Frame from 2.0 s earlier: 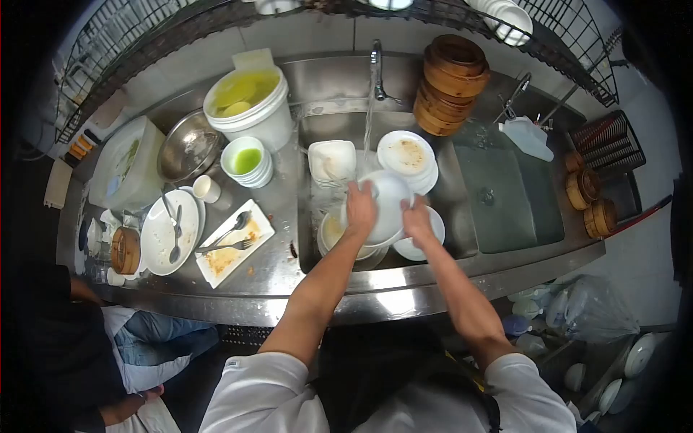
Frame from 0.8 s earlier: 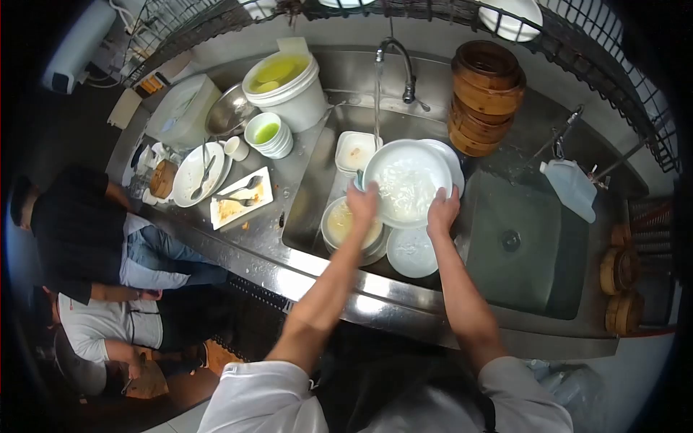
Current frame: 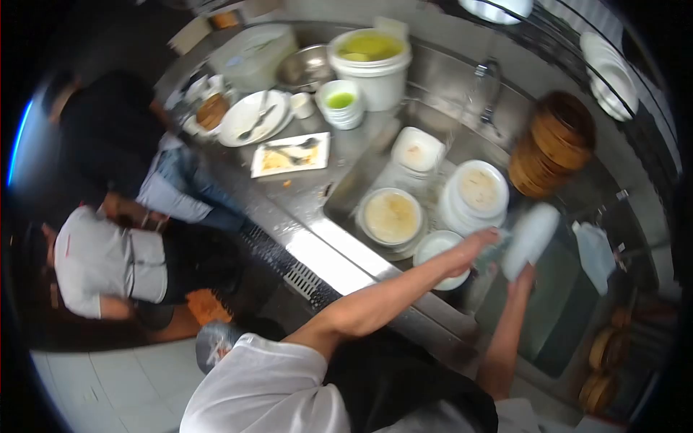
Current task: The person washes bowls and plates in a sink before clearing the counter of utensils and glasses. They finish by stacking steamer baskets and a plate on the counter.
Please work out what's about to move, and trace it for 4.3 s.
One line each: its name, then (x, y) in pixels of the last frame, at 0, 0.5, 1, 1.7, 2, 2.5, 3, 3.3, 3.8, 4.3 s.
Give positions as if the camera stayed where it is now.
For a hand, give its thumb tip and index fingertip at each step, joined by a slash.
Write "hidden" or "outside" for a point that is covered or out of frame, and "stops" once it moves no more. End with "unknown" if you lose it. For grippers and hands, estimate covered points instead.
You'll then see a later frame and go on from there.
white bowl: (531, 241) (534, 274) hidden hidden hidden hidden hidden hidden hidden hidden
white bowl: (391, 216) (391, 216) (391, 216) (391, 216) (391, 217) (412, 214) (435, 192) (457, 191) (423, 210) (395, 218)
blue-green scrub sponge: (493, 249) (401, 227) (361, 218) (369, 207) (352, 206) (362, 211) (369, 224) (355, 223) (342, 213) (382, 269)
left hand: (498, 232)/(508, 236) (398, 209)/(409, 212) (357, 202)/(365, 204) (364, 187)/(373, 191) (346, 187)/(359, 190) (356, 195)/(367, 196) (365, 210)/(375, 207) (353, 208)/(368, 204) (338, 226)/(346, 204) (395, 291)/(397, 269)
right hand: (523, 254)/(521, 251) (519, 249)/(512, 245) (516, 244)/(508, 243) (422, 230)/(421, 235) (402, 234)/(404, 233) (429, 233)/(429, 227) (450, 211)/(455, 202) (473, 211)/(483, 190) (438, 236)/(446, 228) (421, 246)/(428, 232)

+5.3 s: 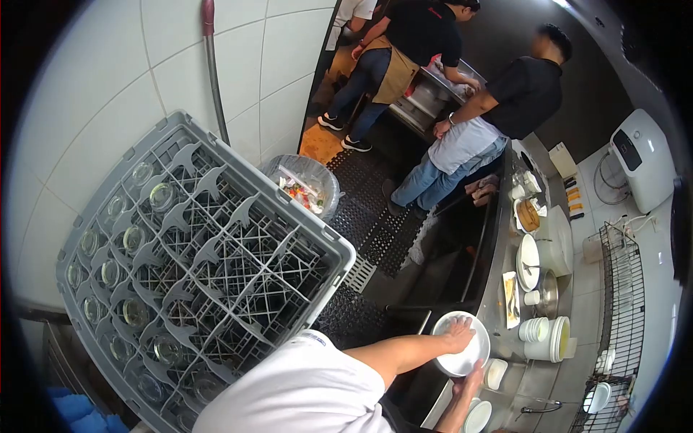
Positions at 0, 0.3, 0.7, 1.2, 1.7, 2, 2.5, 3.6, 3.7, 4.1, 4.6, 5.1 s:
white bowl: (460, 343) (452, 343) (466, 352) (484, 351) (501, 370) (503, 390) (509, 391) outside outside hidden hidden hidden
blue-green scrub sponge: hidden hidden hidden (468, 317) (471, 351) (518, 361) hidden (472, 373) (477, 362) (556, 337) (564, 342) (564, 342)
left hand: (465, 340)/(470, 333) (462, 366)/(474, 352) (456, 375)/(459, 372) (469, 328)/(468, 316) (478, 366)/(476, 353) (536, 371)/(528, 377) (524, 379)/(518, 386) (497, 377)/(489, 384) (502, 365)/(495, 373) (569, 345)/(567, 342) (528, 395)/(524, 399) (531, 408)/(531, 409)
right hand: (482, 359)/(474, 356) (477, 359)/(467, 355) (484, 373)/(472, 368) (493, 375)/(490, 372) (487, 389)/(490, 392) (483, 398)/(486, 395) (497, 394)/(499, 392) outside outside outside outside outside

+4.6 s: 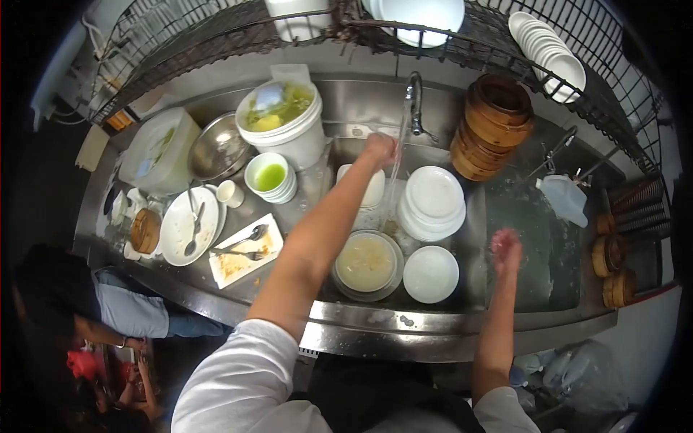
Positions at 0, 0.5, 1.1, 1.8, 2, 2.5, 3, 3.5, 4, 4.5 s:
white rectangular plate: (246, 251) (246, 251) (246, 251) (246, 251) (246, 252) (266, 259) (414, 242) (411, 215) (413, 227) (392, 217)
bunch of metal spoons and fork: (245, 245) (245, 245) (245, 245) (208, 238) (192, 217) (190, 211) (356, 164) (381, 157) (391, 159) (367, 191)
left hand: (391, 137)/(398, 144) (415, 120)/(418, 119) (380, 235)/(384, 226) (208, 244)/(209, 237) (191, 224)/(186, 225) (190, 219)/(189, 224) (353, 178)/(353, 171) (385, 176)/(381, 166) (424, 156)/(432, 134) (360, 210)/(359, 208)
right hand: (510, 233)/(505, 233) (514, 256)/(508, 251) (418, 229)/(412, 229) (282, 232)/(285, 230) (278, 236)/(287, 230) (297, 249)/(302, 239) (439, 266)/(439, 258) (426, 234)/(423, 229) (428, 240)/(425, 236) (406, 227)/(400, 225)

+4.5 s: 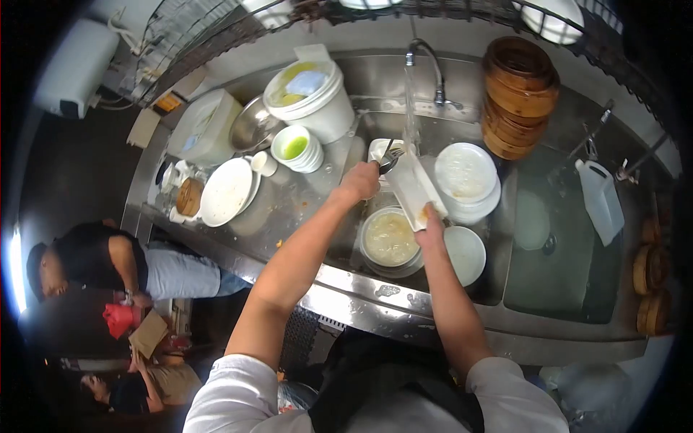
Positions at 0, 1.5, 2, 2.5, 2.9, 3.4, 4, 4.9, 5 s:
bunch of metal spoons and fork: (387, 161) (270, 208) (257, 219) (223, 203) (197, 127) hidden hidden hidden hidden
large white shallow bowl: (226, 192) (226, 192) (226, 192) (226, 192) (226, 192) (227, 193) (250, 228) (267, 219) (267, 219)
white ceramic spoon: hidden hidden hidden hidden hidden hidden hidden (279, 210) (297, 205)
left hand: (374, 179)/(376, 177) (262, 216)/(269, 219) (250, 224)/(257, 227) (215, 189)/(220, 199) (189, 125)/(193, 122) (179, 129)/(183, 129) (220, 179)/(223, 170) (269, 223)/(275, 211) (284, 224)/(290, 209)
right hand: (430, 203)/(426, 201) (265, 72)/(266, 66) (287, 67)/(291, 62) (292, 60)/(301, 50) (276, 169)/(280, 171) (236, 202)/(240, 207) (263, 234)/(269, 236) (275, 208)/(289, 200) (296, 197)/(304, 192)

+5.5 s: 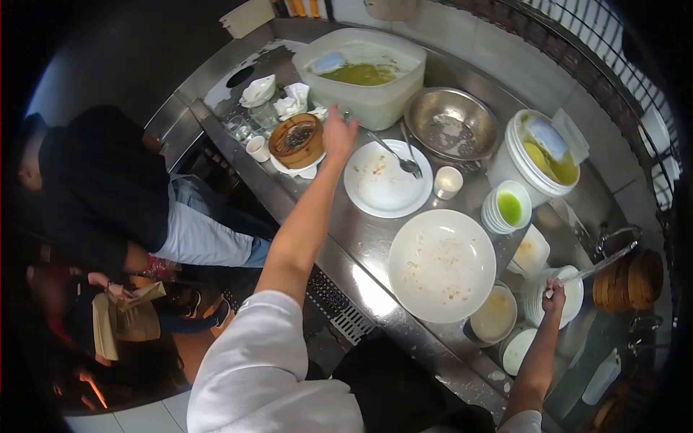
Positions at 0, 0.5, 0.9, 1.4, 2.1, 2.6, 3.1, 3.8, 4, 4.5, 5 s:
large white shallow bowl: (442, 266) (442, 266) (442, 266) (442, 266) (442, 266) (442, 266) (439, 267) (549, 301) (546, 296) (550, 318) (519, 286)
white ceramic spoon: (550, 290) (543, 289) (543, 292) (532, 301) (579, 200) hidden hidden hidden hidden hidden hidden
bunch of metal cutlery: (403, 160) (403, 160) (403, 160) (403, 160) (400, 158) (351, 75) hidden hidden hidden hidden hidden
stack of white bowls: (493, 314) (493, 314) (493, 314) (493, 314) (493, 314) (493, 314) (493, 314) (493, 314) (495, 318) (477, 314) (482, 318)
left hand: (353, 119)/(345, 113) (356, 120)/(359, 114) (368, 187)/(372, 182) (385, 166)/(401, 148) (386, 164)/(384, 160) (358, 72)/(359, 73) (349, 80)/(347, 79) (515, 280)/(518, 271) (509, 305)/(507, 292) (484, 298)/(480, 288) (488, 298)/(495, 286)
right hand: (553, 281)/(555, 277) (548, 279)/(548, 277) (545, 282)/(546, 280) (533, 288)/(532, 289) (575, 206)/(578, 186) (564, 216)/(560, 212) (470, 298)/(468, 289) (542, 335)/(545, 326) (553, 332)/(556, 324) (581, 337)/(588, 323) (562, 314)/(566, 298)

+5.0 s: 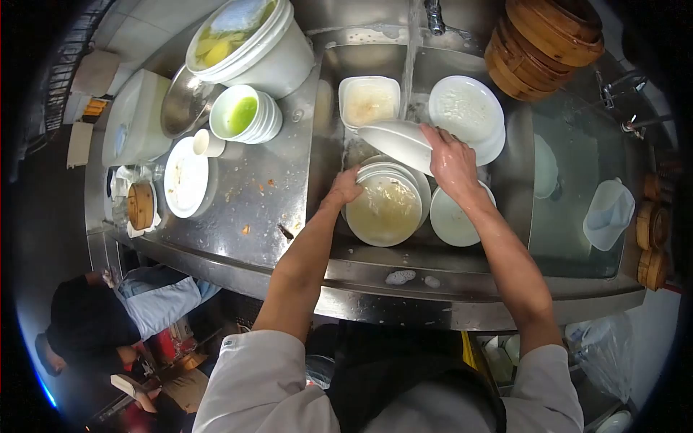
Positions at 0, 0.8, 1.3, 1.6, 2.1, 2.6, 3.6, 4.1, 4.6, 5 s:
large white shallow bowl: (403, 144) (359, 192) (359, 192) (359, 192) (359, 192) (359, 192) (359, 192) (359, 192) hidden hidden
round white plate: (186, 176) (186, 176) (186, 176) (186, 176) (190, 218) (331, 199) hidden hidden hidden hidden
stack of small white plates: (466, 113) (466, 113) (465, 118) (465, 115) (457, 128) (493, 182) (463, 127) (459, 118) (445, 115) (445, 115)
left hand: (359, 187)/(362, 168) (356, 187)/(355, 170) (351, 196)/(349, 184) (191, 213)/(197, 218) (183, 246)/(180, 246) (287, 217)/(271, 201) (368, 213)/(376, 196) (241, 250)/(242, 238) (126, 239)/(127, 237) (126, 209)/(120, 207)
right hand: (439, 148)/(427, 126) (445, 148)/(444, 150) (465, 127)/(470, 135) (471, 118)/(471, 120) (471, 146)/(472, 142) (512, 209)/(503, 196) (485, 146)/(482, 139) (457, 120)/(456, 123) (392, 141)/(397, 137) (210, 192)/(216, 188)

